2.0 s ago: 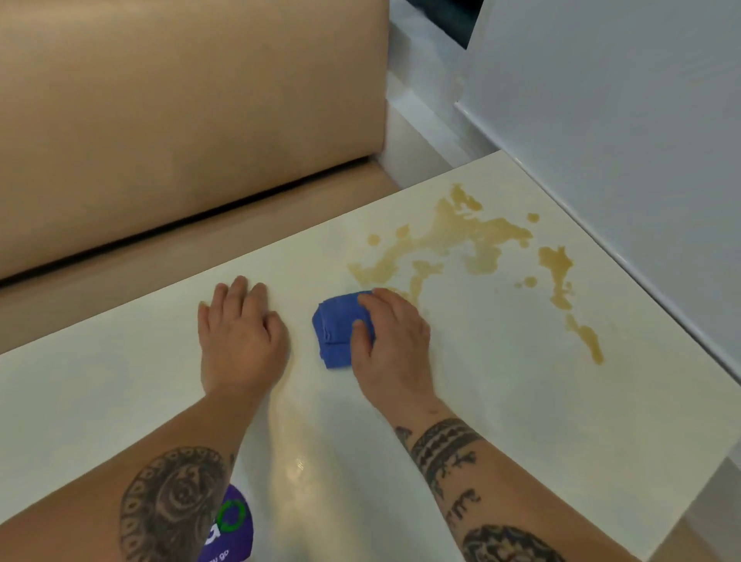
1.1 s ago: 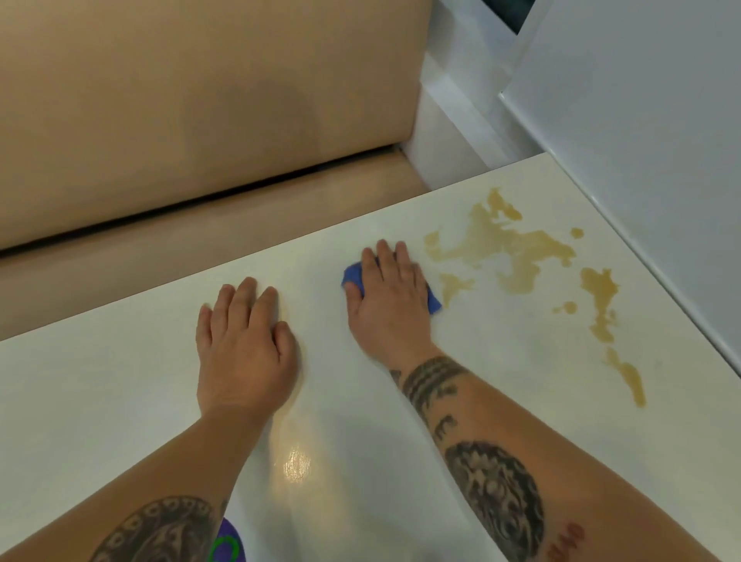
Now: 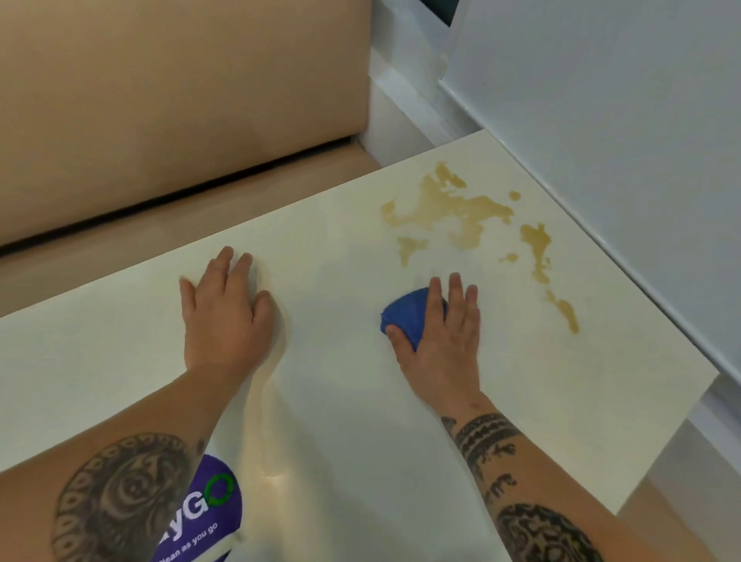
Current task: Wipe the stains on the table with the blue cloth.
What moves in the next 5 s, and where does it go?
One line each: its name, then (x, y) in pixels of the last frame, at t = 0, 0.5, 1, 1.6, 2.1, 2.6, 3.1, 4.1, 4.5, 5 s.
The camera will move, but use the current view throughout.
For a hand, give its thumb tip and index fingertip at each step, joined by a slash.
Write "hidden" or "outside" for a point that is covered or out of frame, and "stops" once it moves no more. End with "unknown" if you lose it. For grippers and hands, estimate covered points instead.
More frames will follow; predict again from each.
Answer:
blue cloth: (417, 319) (425, 247) (416, 220) (371, 215) (375, 203) (373, 210) (533, 343) (570, 285) (580, 260) (569, 256)
left hand: (254, 293)/(243, 261) (324, 273)/(313, 248) (324, 271)/(313, 247) (324, 271)/(312, 247) (325, 271)/(313, 248) (323, 272)/(314, 248) (405, 294)/(395, 276) (450, 302)/(439, 278) (449, 301)/(438, 277) (449, 300)/(433, 269)
right hand: (396, 324)/(436, 283) (391, 249)/(420, 225) (387, 227)/(403, 198) (353, 229)/(352, 201) (358, 215)/(356, 192) (352, 221)/(352, 197) (509, 351)/(517, 319) (545, 281)/(569, 262) (552, 247)/(583, 237) (546, 253)/(569, 233)

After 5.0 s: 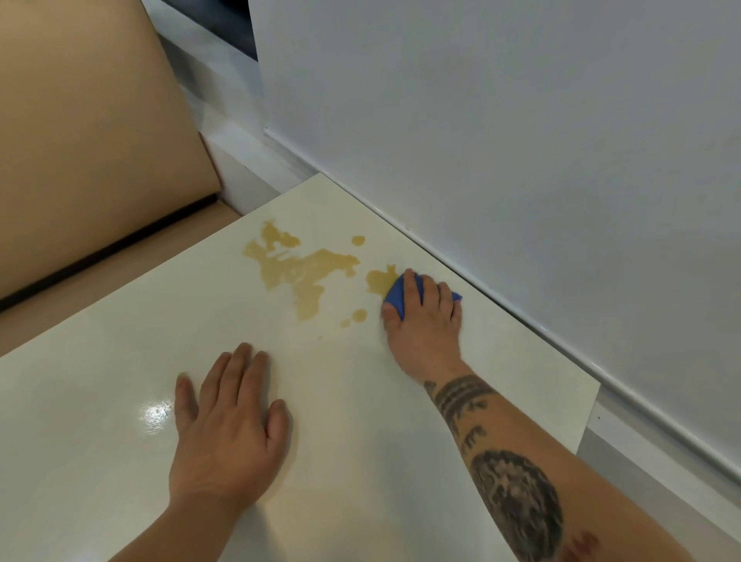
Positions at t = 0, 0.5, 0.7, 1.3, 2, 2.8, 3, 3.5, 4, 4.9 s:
blue cloth: (419, 299) (394, 308) (411, 283) (367, 295) (321, 359) (214, 342) (301, 346) (263, 291) (243, 244) (337, 319)
left hand: (273, 402)/(260, 359) (275, 397)/(257, 349) (273, 397)/(255, 349) (273, 400)/(254, 351) (239, 409)/(235, 354) (231, 341)/(208, 309) (306, 314)/(287, 302) (278, 258)/(237, 241) (246, 221)/(233, 222) (201, 307)/(189, 284)
right hand: (392, 302)/(416, 272) (375, 313)/(381, 280) (391, 284)/(404, 260) (341, 303)/(360, 273) (288, 371)/(298, 340) (411, 300)/(408, 294) (419, 278)/(423, 260) (413, 277)/(417, 259) (413, 282)/(417, 261) (380, 278)/(366, 265)

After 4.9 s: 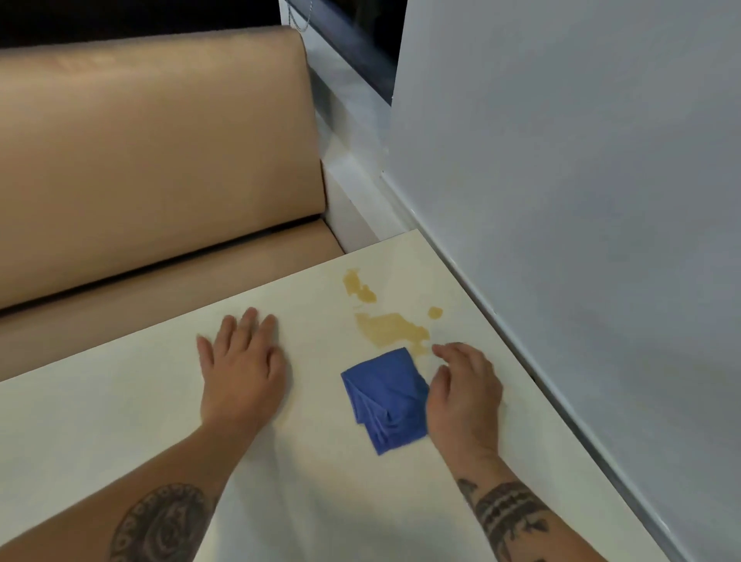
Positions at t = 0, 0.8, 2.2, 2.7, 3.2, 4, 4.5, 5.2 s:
blue cloth: (389, 399) (428, 344) (398, 291) (421, 261) (370, 346) outside outside hidden
left hand: (270, 347)/(268, 317) (279, 349)/(269, 318) (280, 348)/(270, 318) (279, 347)/(270, 317) (270, 344)/(262, 313) (10, 515)/(51, 463) outside unknown
right hand: (446, 371)/(436, 350) (406, 343)/(415, 309) (372, 287)/(380, 261) (398, 257)/(399, 239) (351, 368)/(336, 344) (205, 555)/(194, 534) unknown

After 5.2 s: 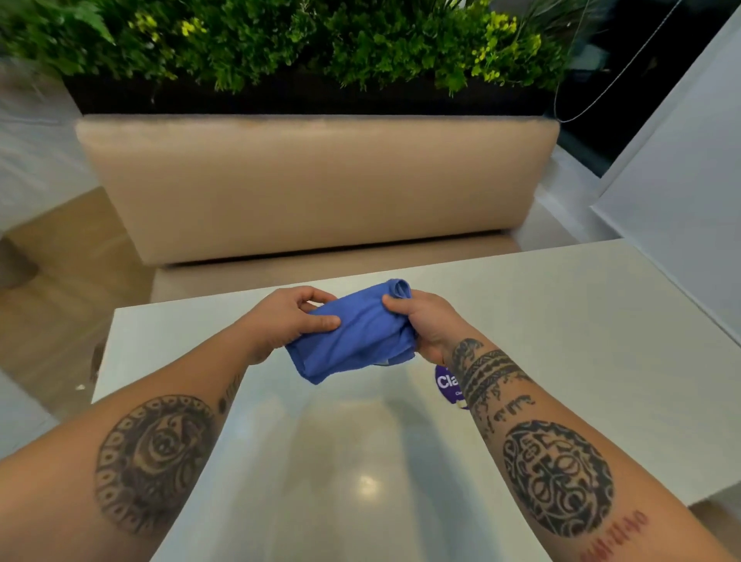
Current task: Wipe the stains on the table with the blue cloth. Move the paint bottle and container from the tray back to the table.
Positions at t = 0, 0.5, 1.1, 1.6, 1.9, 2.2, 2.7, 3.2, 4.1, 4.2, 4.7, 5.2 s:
blue cloth: (353, 333) (279, 396) (256, 503) outside outside outside outside outside hidden hidden hidden hidden
three-jar container with pink, blue and green lids: hidden hidden hidden outside outside outside outside outside outside outside outside (411, 529)
left hand: (341, 326)/(338, 308) (247, 395)/(237, 397) (226, 498)/(241, 501) outside outside outside outside outside outside outside outside (384, 415)/(408, 394)
right hand: (381, 300)/(376, 304) (304, 365)/(313, 368) (293, 484)/(299, 479) outside outside outside outside outside outside outside outside outside

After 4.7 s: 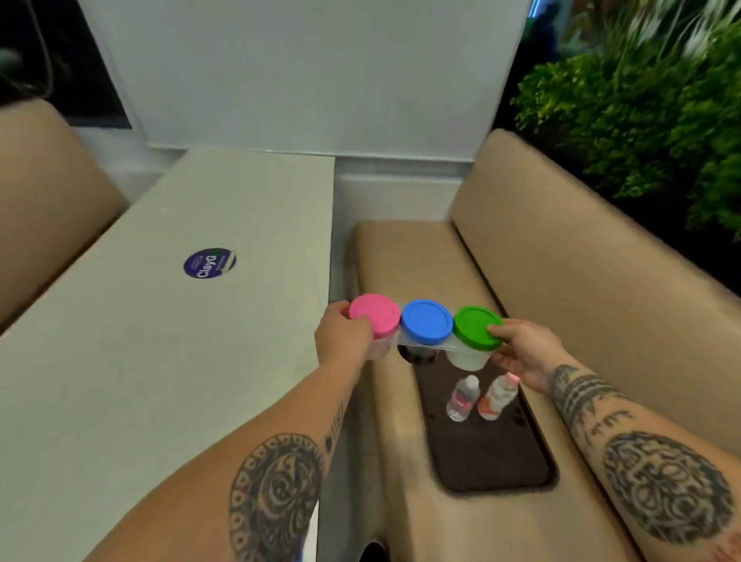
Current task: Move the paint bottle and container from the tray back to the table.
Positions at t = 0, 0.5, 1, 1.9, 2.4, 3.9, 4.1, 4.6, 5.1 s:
three-jar container with pink, blue and green lids: (425, 329) (248, 259) (207, 237) (203, 228) (202, 227) hidden hidden (203, 231) (203, 231)
clear bottle with white cap and pink label: hidden hidden hidden hidden hidden (460, 387) (458, 377) (391, 268) (231, 129)
left hand: (359, 322)/(350, 300) (172, 251)/(170, 238) (164, 238)/(160, 231) (158, 231)/(146, 226) (156, 224)/(140, 219) (444, 371)/(450, 372) (449, 374)/(441, 360) (409, 288)/(396, 270) (254, 148)/(242, 119)
right hand: (487, 332)/(492, 324) (311, 263)/(317, 264) (249, 237)/(263, 238) (242, 219)/(257, 214) (243, 218)/(259, 213) (465, 386)/(464, 375) (465, 369)/(463, 363) (388, 258)/(391, 247) (229, 123)/(227, 114)

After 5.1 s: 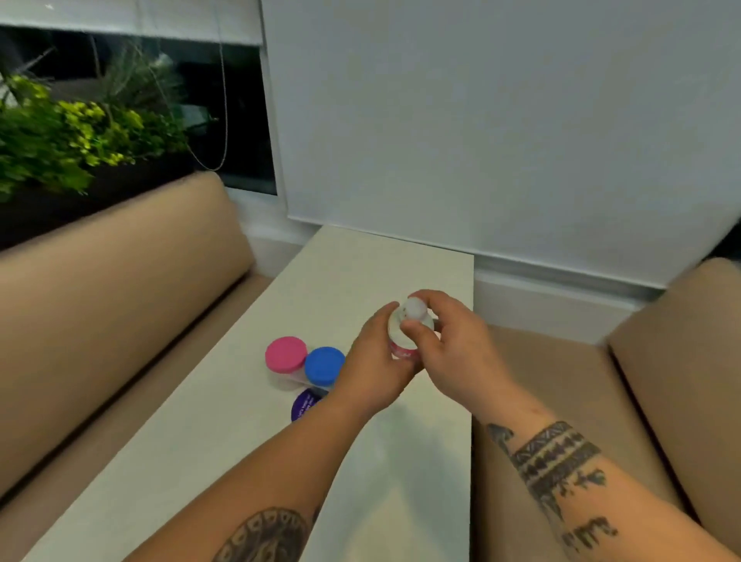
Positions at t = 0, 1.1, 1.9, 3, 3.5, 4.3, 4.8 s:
clear bottle with white cap and pink label: (408, 331) (319, 311) (321, 317) stops
bottle with pink cap and orange contents: outside outside outside outside (617, 561) (378, 321) (364, 325)
left hand: (429, 350)/(425, 318) (329, 320)/(322, 305) (425, 421)/(428, 393) outside outside/(617, 545) (354, 337)/(350, 317) (359, 369)/(348, 351)
right hand: (406, 318)/(405, 301) (320, 301)/(320, 291) (532, 487)/(522, 462) outside (611, 551)/(619, 534) (374, 299)/(383, 300) (357, 307)/(368, 300)

